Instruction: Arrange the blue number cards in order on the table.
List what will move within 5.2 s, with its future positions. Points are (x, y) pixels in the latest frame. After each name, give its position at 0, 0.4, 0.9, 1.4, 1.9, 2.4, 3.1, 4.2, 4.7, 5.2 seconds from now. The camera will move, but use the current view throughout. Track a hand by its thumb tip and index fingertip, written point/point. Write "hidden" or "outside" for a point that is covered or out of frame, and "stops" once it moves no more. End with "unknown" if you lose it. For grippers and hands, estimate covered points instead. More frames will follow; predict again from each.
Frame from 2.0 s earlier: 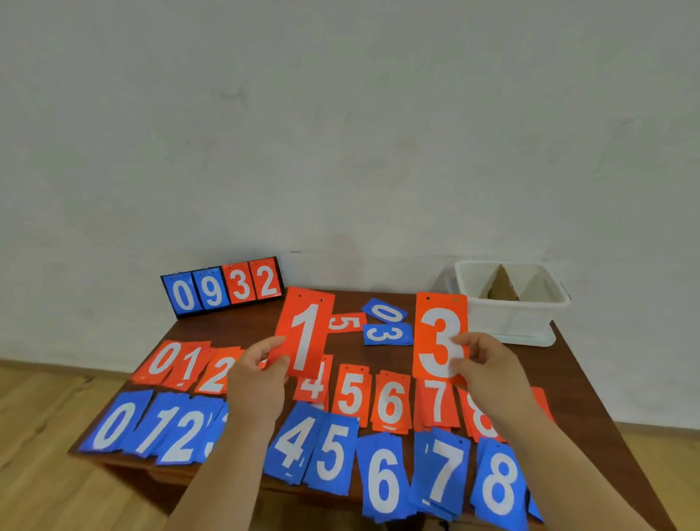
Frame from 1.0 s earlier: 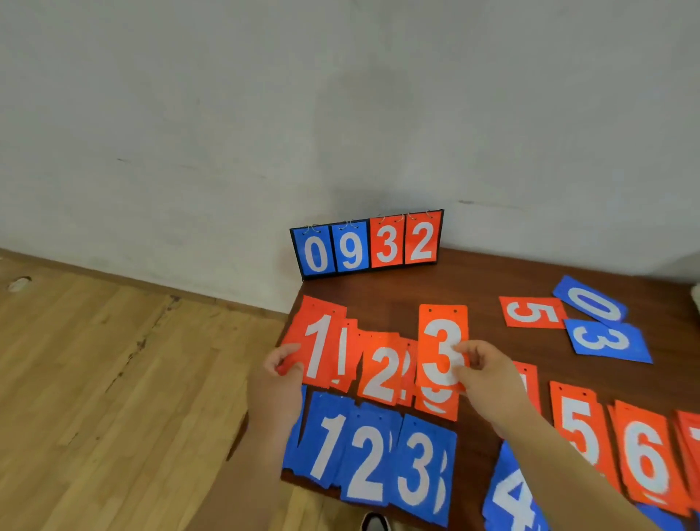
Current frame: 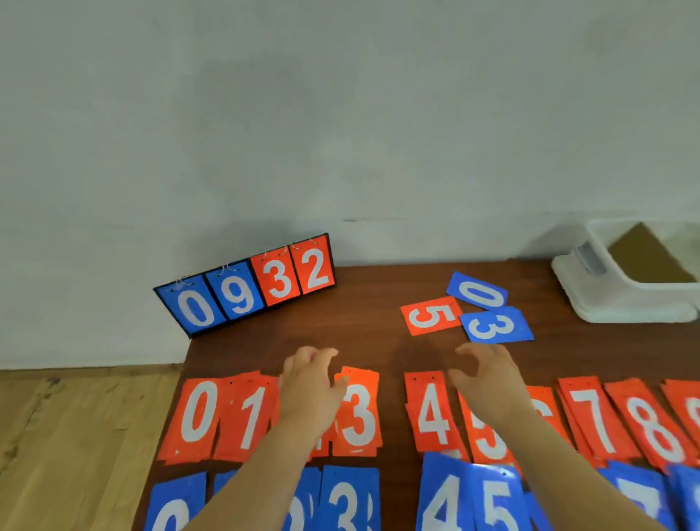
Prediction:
red number 5 card: (431, 315) (431, 315) (440, 311) (438, 313) (385, 344) (193, 460) (201, 477) (488, 418) (487, 412) (487, 412)
blue number 3 card: (495, 326) (495, 326) (496, 327) (543, 328) (504, 354) (348, 428) (351, 497) (355, 529) stops
left hand: (346, 372)/(338, 345) (430, 328)/(418, 303) (437, 325)/(425, 303) (440, 323)/(425, 293) (372, 349)/(375, 325) (180, 479)/(176, 458) (188, 493)/(183, 471) (480, 423)/(482, 409) (488, 377)/(472, 347) (474, 300)/(472, 272)
right hand: (452, 373)/(457, 351) (523, 335)/(533, 325) (511, 328)/(533, 311) (574, 334)/(579, 314) (539, 340)/(538, 317) (371, 391)/(357, 378) (366, 458)/(339, 441) (595, 466)/(585, 443) (573, 374)/(562, 358) (526, 342)/(528, 317)

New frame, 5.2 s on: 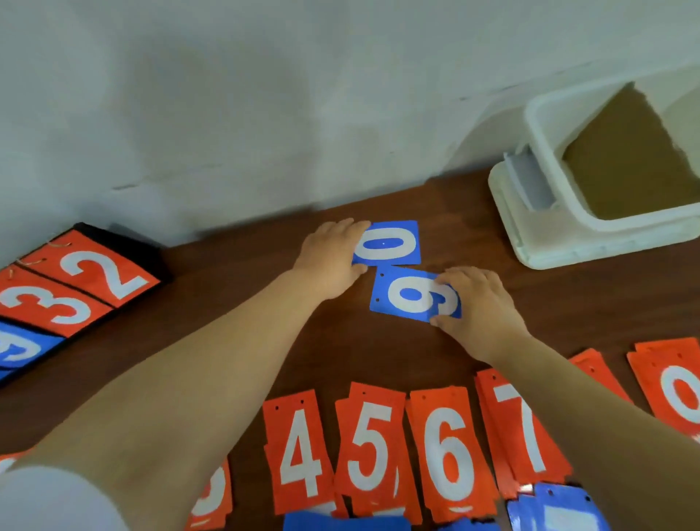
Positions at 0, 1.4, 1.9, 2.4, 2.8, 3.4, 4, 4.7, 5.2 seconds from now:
blue number 0 card: (384, 243) outside outside outside outside outside stops
blue number 9 card: (416, 294) outside outside outside outside outside outside outside outside
left hand: (365, 264)/(362, 220) outside outside outside outside outside outside outside outside
right hand: (434, 321)/(439, 280) outside outside outside outside outside outside outside/(657, 495) outside

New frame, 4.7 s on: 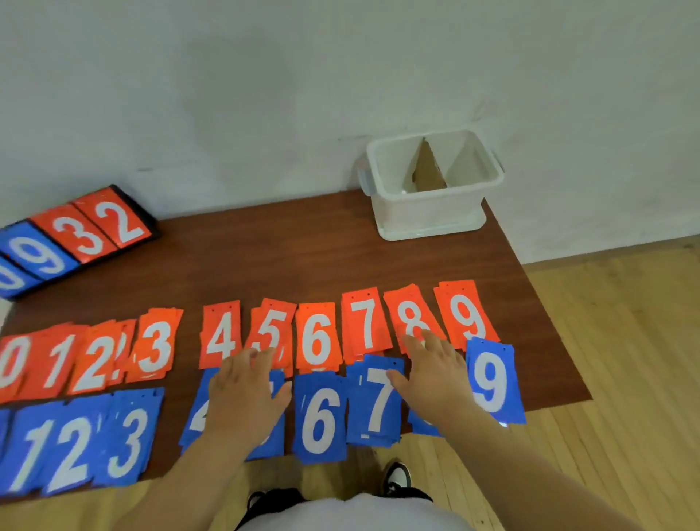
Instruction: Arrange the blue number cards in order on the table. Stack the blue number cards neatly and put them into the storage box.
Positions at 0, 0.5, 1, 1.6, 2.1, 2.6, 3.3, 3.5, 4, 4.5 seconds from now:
stack of blue cards with 0 on top: outside outside outside outside outside outside (86, 425) (108, 425) (94, 427) (82, 420)
left hand: (290, 383)/(270, 349) (87, 428)/(60, 393) outside outside outside outside (19, 449)/outside (37, 452)/(3, 423) (41, 455)/outside (33, 461)/(2, 419)
right hand: (389, 367)/(405, 332) (162, 409)/(192, 360) (53, 440)/(93, 382) outside outside outside (85, 425)/(80, 398) (107, 424)/(104, 399) (86, 427)/(97, 398) (74, 421)/(82, 395)

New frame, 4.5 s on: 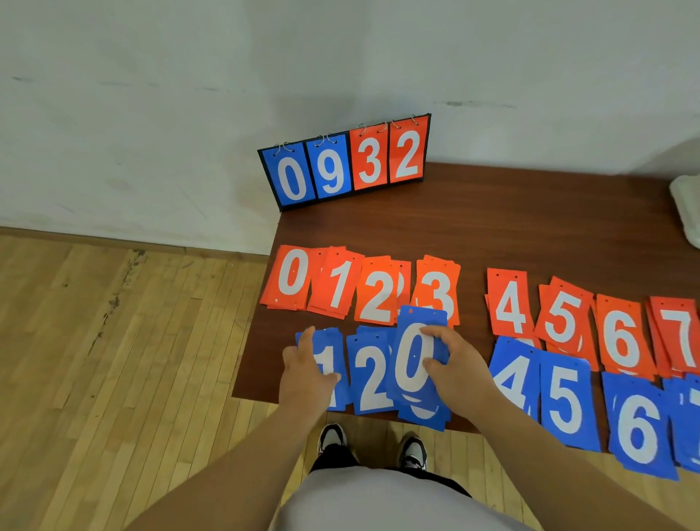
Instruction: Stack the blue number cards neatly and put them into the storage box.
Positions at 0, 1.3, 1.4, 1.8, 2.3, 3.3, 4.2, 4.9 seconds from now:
stack of blue cards with 0 on top: (417, 355) (419, 365) (454, 368) (509, 386) (500, 375) (501, 369) (603, 383) (568, 353)
pile of blue 1 cards: (326, 367) (392, 364) hidden hidden hidden hidden hidden hidden
pile of blue 2 cards: (372, 372) (372, 372) (369, 374) (368, 368) (350, 370) hidden hidden hidden
pile of blue 3 cards: (424, 415) (424, 415) (424, 415) (424, 415) (424, 415) (423, 381) (434, 387) (437, 359)
left hand: (337, 373)/(310, 326) (366, 357)/(366, 329) (366, 369)/(349, 336) (391, 382)/(350, 339) (354, 367)/(339, 342) (421, 375)/(404, 348) (468, 407)/(425, 358) (443, 362)/(445, 336)
right hand: (422, 356)/(425, 331) (432, 375)/(429, 352) (469, 378)/(465, 355) (527, 392)/(518, 372) (516, 378)/(508, 358) (515, 385)/(511, 363) (623, 393)/(617, 376) (585, 365)/(580, 344)

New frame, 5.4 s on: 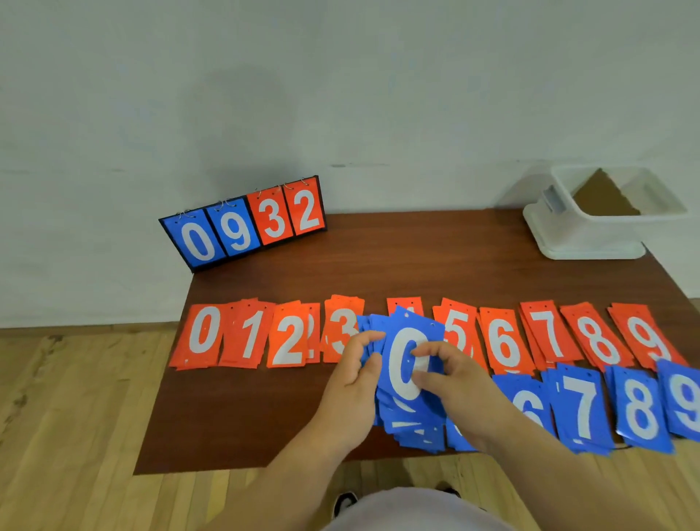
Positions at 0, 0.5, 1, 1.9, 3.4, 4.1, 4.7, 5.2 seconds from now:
stack of blue cards with 0 on top: (409, 362) (511, 365) (554, 383) (485, 337) (605, 397) (572, 366) (620, 380) (684, 400)
pile of blue 4 cards: (416, 431) (427, 402) (428, 407) (435, 368) hidden hidden hidden hidden
pile of blue 5 cards: (459, 438) (459, 438) (459, 438) (459, 438) (476, 420) (528, 379) hidden hidden
left hand: (374, 354)/(388, 339) (422, 403)/(384, 371) (436, 425)/(395, 383) (418, 375)/(425, 354) (497, 438)/(456, 398) (510, 380)/(523, 356) (547, 396)/(545, 377) (543, 423)/(494, 389)
right hand: (412, 372)/(410, 355) (519, 375)/(516, 358) (563, 390)/(556, 376) (496, 351)/(488, 330) (613, 401)/(607, 389) (584, 379)/(573, 361) (628, 393)/(626, 375) (692, 406)/(687, 394)

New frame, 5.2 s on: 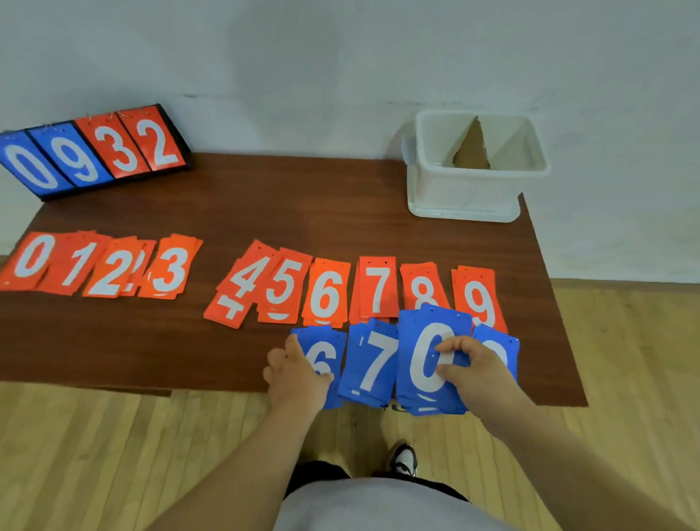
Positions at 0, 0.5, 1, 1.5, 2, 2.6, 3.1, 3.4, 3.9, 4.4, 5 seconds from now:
stack of blue cards with 0 on top: (433, 357) (420, 351) (355, 323) (391, 337) (463, 347) (454, 333) (402, 316) (454, 325) (544, 367) (541, 359) (492, 322)
pile of blue 6 cards: (319, 363) (314, 371) (300, 338) hidden hidden hidden hidden hidden hidden hidden hidden
pile of blue 7 cards: (371, 362) (371, 362) (371, 362) (371, 362) (382, 356) (366, 355) (359, 321) hidden hidden hidden hidden
pile of blue 8 cards: (425, 366) (425, 366) (425, 366) (425, 366) (425, 366) (425, 366) (425, 366) (425, 366) (445, 360) (448, 366) (476, 323)
left hand: (329, 371)/(292, 336) (321, 376)/(298, 335) (295, 332)/(301, 301) (342, 320)/(337, 295) (385, 375)/(343, 330) (369, 369)/(345, 321) (356, 305)/(370, 299) (404, 304)/(393, 292) (447, 382)/(417, 334) (439, 365)/(436, 345) (488, 303)/(487, 289)
right hand: (440, 364)/(436, 351) (428, 356)/(425, 344) (364, 336)/(361, 321) (401, 349)/(397, 334) (477, 357)/(468, 344) (465, 339)/(458, 329) (407, 327)/(406, 316) (461, 340)/(461, 324) (553, 381)/(550, 363) (554, 369)/(548, 353) (493, 340)/(489, 325)

